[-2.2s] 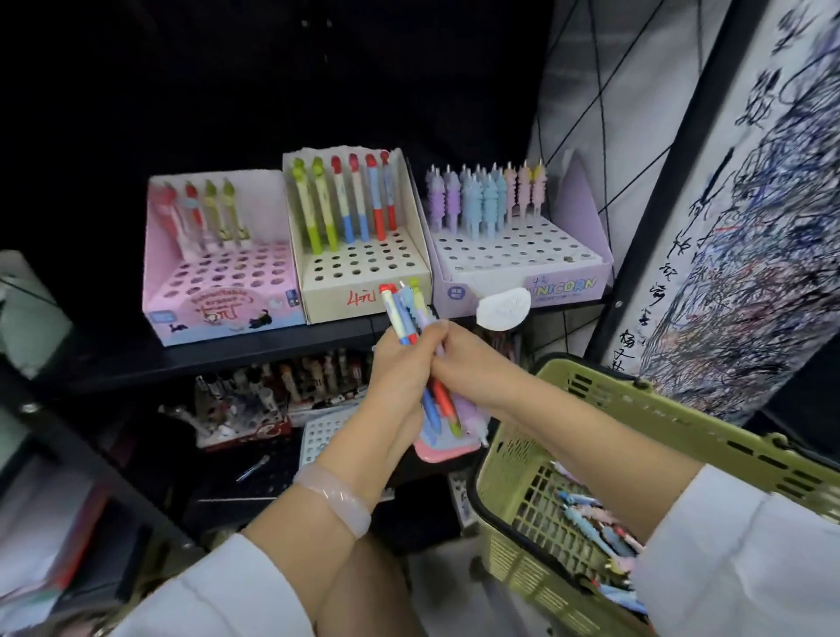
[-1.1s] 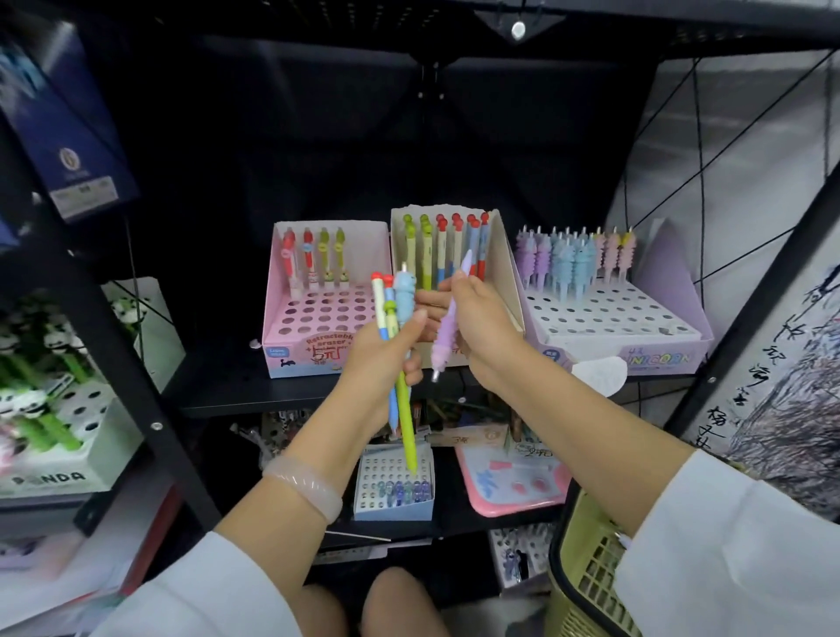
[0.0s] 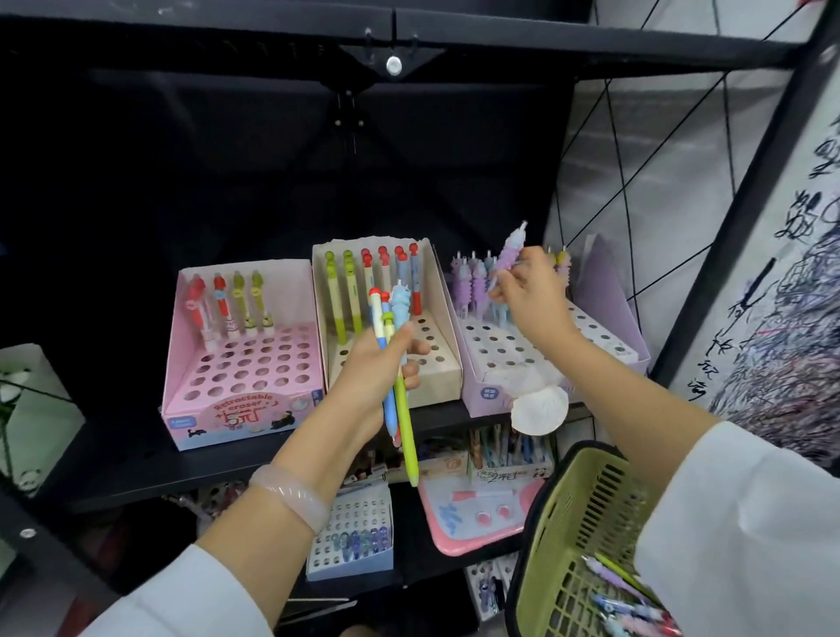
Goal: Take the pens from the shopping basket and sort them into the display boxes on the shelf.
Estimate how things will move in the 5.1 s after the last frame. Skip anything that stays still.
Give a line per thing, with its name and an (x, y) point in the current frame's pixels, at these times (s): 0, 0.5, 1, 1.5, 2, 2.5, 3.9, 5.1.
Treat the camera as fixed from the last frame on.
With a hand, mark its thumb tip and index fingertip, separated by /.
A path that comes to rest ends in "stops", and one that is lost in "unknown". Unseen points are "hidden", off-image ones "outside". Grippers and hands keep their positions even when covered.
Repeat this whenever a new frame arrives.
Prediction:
purple unicorn pen: (501, 267) (479, 284) (473, 286) (470, 294) stops
light blue unicorn pen: (400, 319) (390, 319) (386, 326) (397, 327) (513, 267) (546, 272) (533, 292) (533, 292)
green pen: (400, 398) (394, 398) (387, 412) (393, 414) (433, 398) (436, 381) (409, 272) (341, 315)
red and light blue pen: (391, 368) (383, 370) (373, 380) (383, 381) (421, 378) (428, 374) (313, 357) (331, 316)
white and blue pen with red top: (385, 364) (375, 363) (366, 375) (374, 377) (415, 368) (422, 362) (304, 366) (273, 379)
left hand: (410, 321)/(416, 322) (398, 321)/(406, 320) (389, 329)/(399, 326) (398, 331)/(410, 332) (431, 320)/(439, 332) (440, 327)/(445, 330) (315, 320)/(335, 315) (283, 338)/(307, 339)
right hand: (501, 269)/(504, 265) (476, 290)/(476, 285) (469, 291)/(476, 289) (463, 290)/(466, 296) (527, 232)/(523, 243) (547, 247)/(555, 248) (417, 232)/(422, 250) (331, 271)/(326, 294)

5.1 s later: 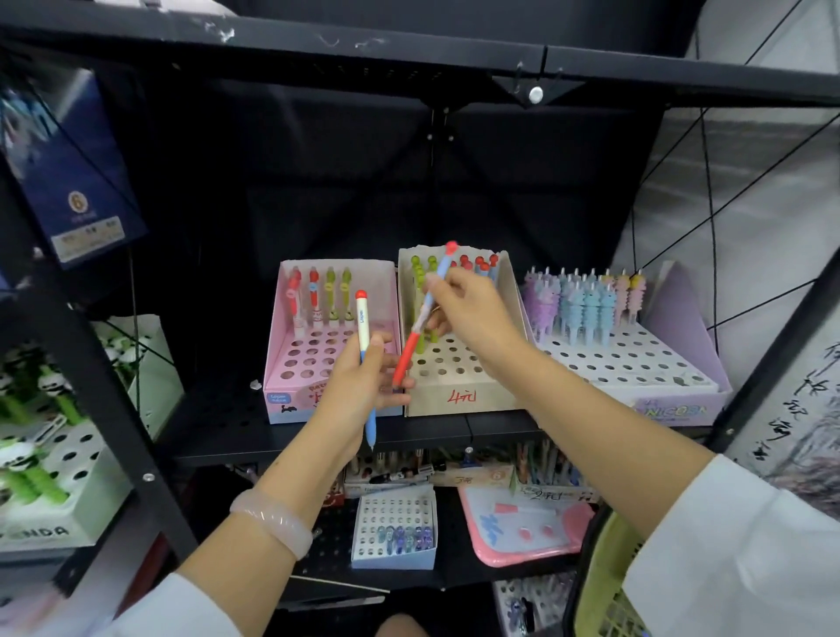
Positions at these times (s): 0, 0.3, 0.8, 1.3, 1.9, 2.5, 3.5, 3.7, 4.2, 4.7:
red and light blue pen: (424, 315) (510, 277) (506, 278) (497, 295) stops
white and blue pen with red top: (366, 368) (389, 362) (412, 349) (416, 344) (484, 270) (454, 304) stops
green pen: hidden hidden hidden hidden hidden hidden hidden hidden (715, 579) (701, 505)
left hand: (378, 331)/(397, 335) (396, 331)/(403, 338) (411, 329)/(427, 331) (416, 332)/(428, 332) (407, 330)/(409, 301) (402, 345)/(409, 318) (672, 604)/(679, 590) (672, 603)/(679, 592) (670, 606)/(671, 586) (707, 613)/(695, 572)
right hand: (428, 274)/(422, 294) (509, 252)/(511, 267) (504, 255)/(512, 266) (495, 291)/(512, 289) (489, 254)/(485, 265) (455, 313)/(458, 310) outside outside (708, 608)/(704, 597) (683, 506)/(681, 501)

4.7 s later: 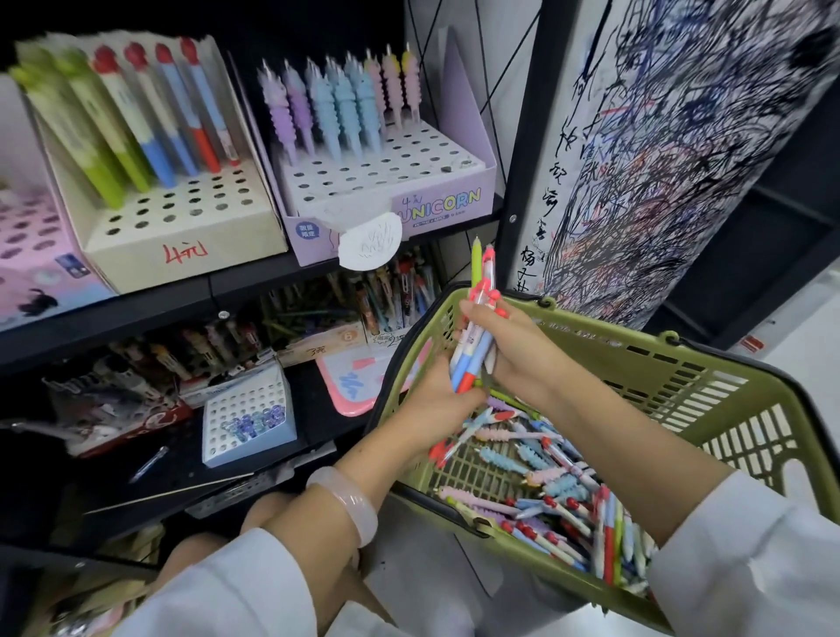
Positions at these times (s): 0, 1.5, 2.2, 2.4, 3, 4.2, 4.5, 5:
white-grip pen with red clip: (467, 433) (170, 276) outside outside outside stops
green pen: (476, 296) (127, 302) outside outside outside (109, 142) (91, 145) (91, 145)
red and light blue pen: hidden (112, 306) outside outside outside outside outside (124, 74)
red and light blue pen: hidden (101, 319) outside outside outside outside outside (5, 255)
white-grip pen with pink clip: (487, 292) (38, 243) outside outside outside hidden hidden outside
white and blue pen with red top: (470, 339) (66, 292) outside outside outside outside outside outside
left hand: (485, 389)/(480, 358) (147, 288)/(145, 276) outside outside outside outside outside (19, 219)/(22, 212)
right hand: (458, 302)/(456, 298) (122, 191)/(121, 219) outside outside outside (124, 187)/(143, 196) outside/(31, 151) outside/(126, 19)

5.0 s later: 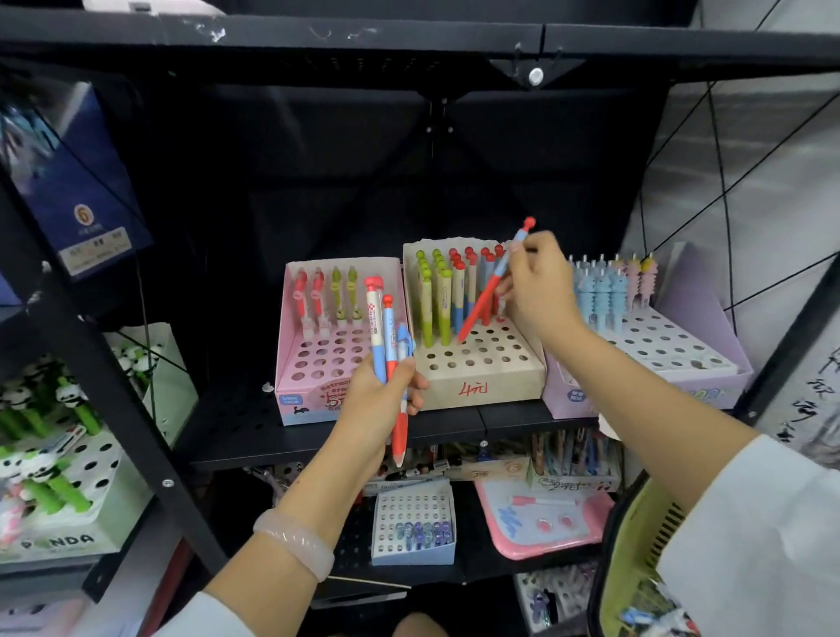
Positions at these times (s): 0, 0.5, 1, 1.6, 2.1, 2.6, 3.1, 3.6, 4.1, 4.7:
white-grip pen with blue clip: (404, 355) (408, 351) (426, 351) (510, 284) (431, 300) (337, 295) (360, 278) (369, 288) hidden hidden
red and light blue pen: (392, 378) (395, 372) (413, 371) (419, 368) (384, 357) (314, 339) (278, 360) (275, 357) (299, 345) (469, 264)
white-grip pen with pink clip: (378, 322) (382, 313) (406, 309) (410, 306) (373, 302) (305, 294) (269, 310) (267, 304) (289, 304) (374, 294)
white and blue pen with red top: (378, 345) (380, 339) (396, 339) (404, 337) (369, 335) (295, 336) (263, 345) (260, 341) (281, 333) (361, 325)
left hand: (406, 356)/(413, 354) (409, 348)/(415, 343) (429, 347)/(437, 340) (435, 346)/(435, 341) (400, 339)/(394, 339) (330, 337)/(323, 328) (290, 343)/(292, 345) (287, 340)/(291, 340) (317, 336)/(315, 333) (379, 328)/(392, 333)
right hand: (515, 240)/(507, 250) (503, 260)/(509, 260) (432, 333)/(423, 345) (526, 251)/(531, 262) (435, 270)/(448, 282) (346, 261)/(341, 264) (359, 249)/(369, 258) (372, 265)/(382, 268) (322, 270)/(332, 286) (486, 221)/(483, 231)

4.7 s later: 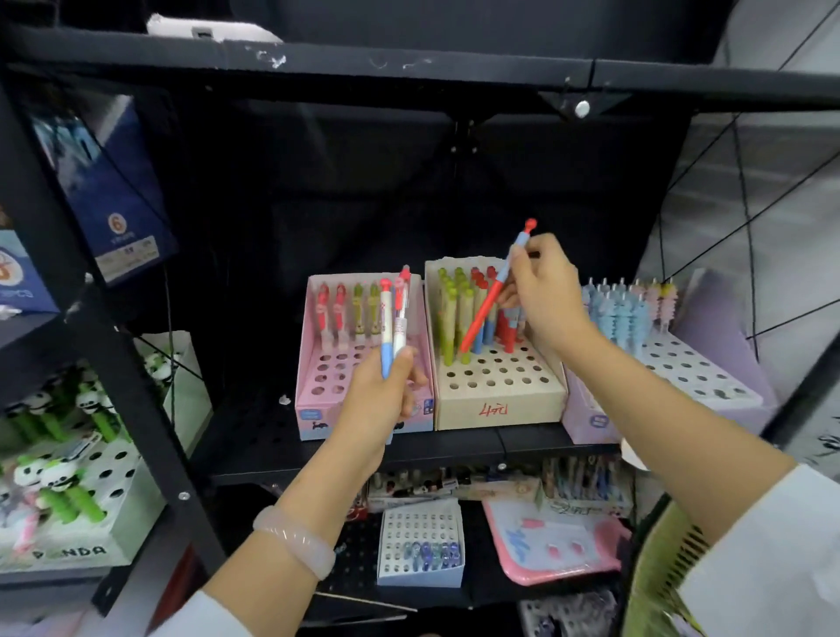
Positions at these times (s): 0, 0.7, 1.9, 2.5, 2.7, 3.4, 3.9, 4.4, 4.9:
red and light blue pen: (497, 286) (544, 297) (530, 313) stops
white-grip pen with pink clip: (402, 313) (443, 318) (400, 296) (323, 323) stops
white and blue pen with red top: (387, 343) (423, 347) (331, 346) (273, 362) (277, 359) (520, 290) (500, 316) (491, 311) (491, 311)
left hand: (405, 347)/(417, 353) (444, 351)/(452, 347) (348, 349)/(364, 353) (264, 372)/(279, 371) (271, 374)/(280, 371) (432, 353)/(434, 322) (448, 355)/(450, 327) (508, 378)/(516, 352) (672, 578)/(686, 564)
right hand: (515, 244)/(511, 253) (550, 265)/(559, 264) (421, 254)/(415, 256) (316, 307)/(329, 310) (314, 308)/(330, 319) (522, 266)/(527, 281) (503, 296)/(516, 320) (530, 330)/(537, 349) (687, 553)/(683, 564)

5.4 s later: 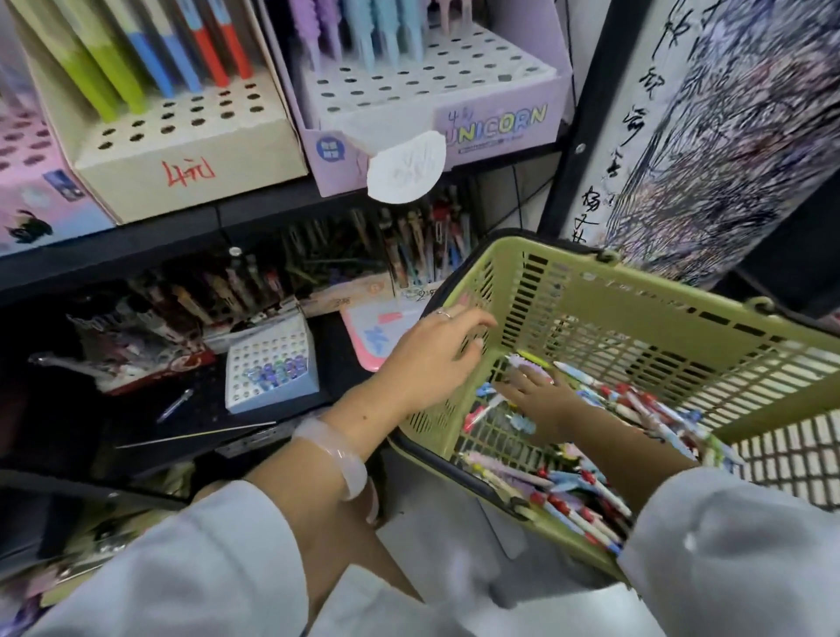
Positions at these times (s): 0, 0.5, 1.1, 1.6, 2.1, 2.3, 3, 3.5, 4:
white-grip pen with red clip: (488, 407) (501, 394) (527, 168) outside outside outside outside outside outside
bunch of blue and pink pens: hidden (526, 425) (503, 291) (102, 147) outside outside outside outside outside
left hand: (479, 331)/(497, 315) (477, 334)/(493, 317) (523, 339)/(505, 267) (165, 208)/(169, 205) (40, 189)/outside (15, 173)/(7, 212) outside outside outside
right hand: (520, 431)/(493, 375) (526, 425)/(522, 387) (454, 266)/(465, 253) (98, 47)/(58, 111) outside outside outside outside outside

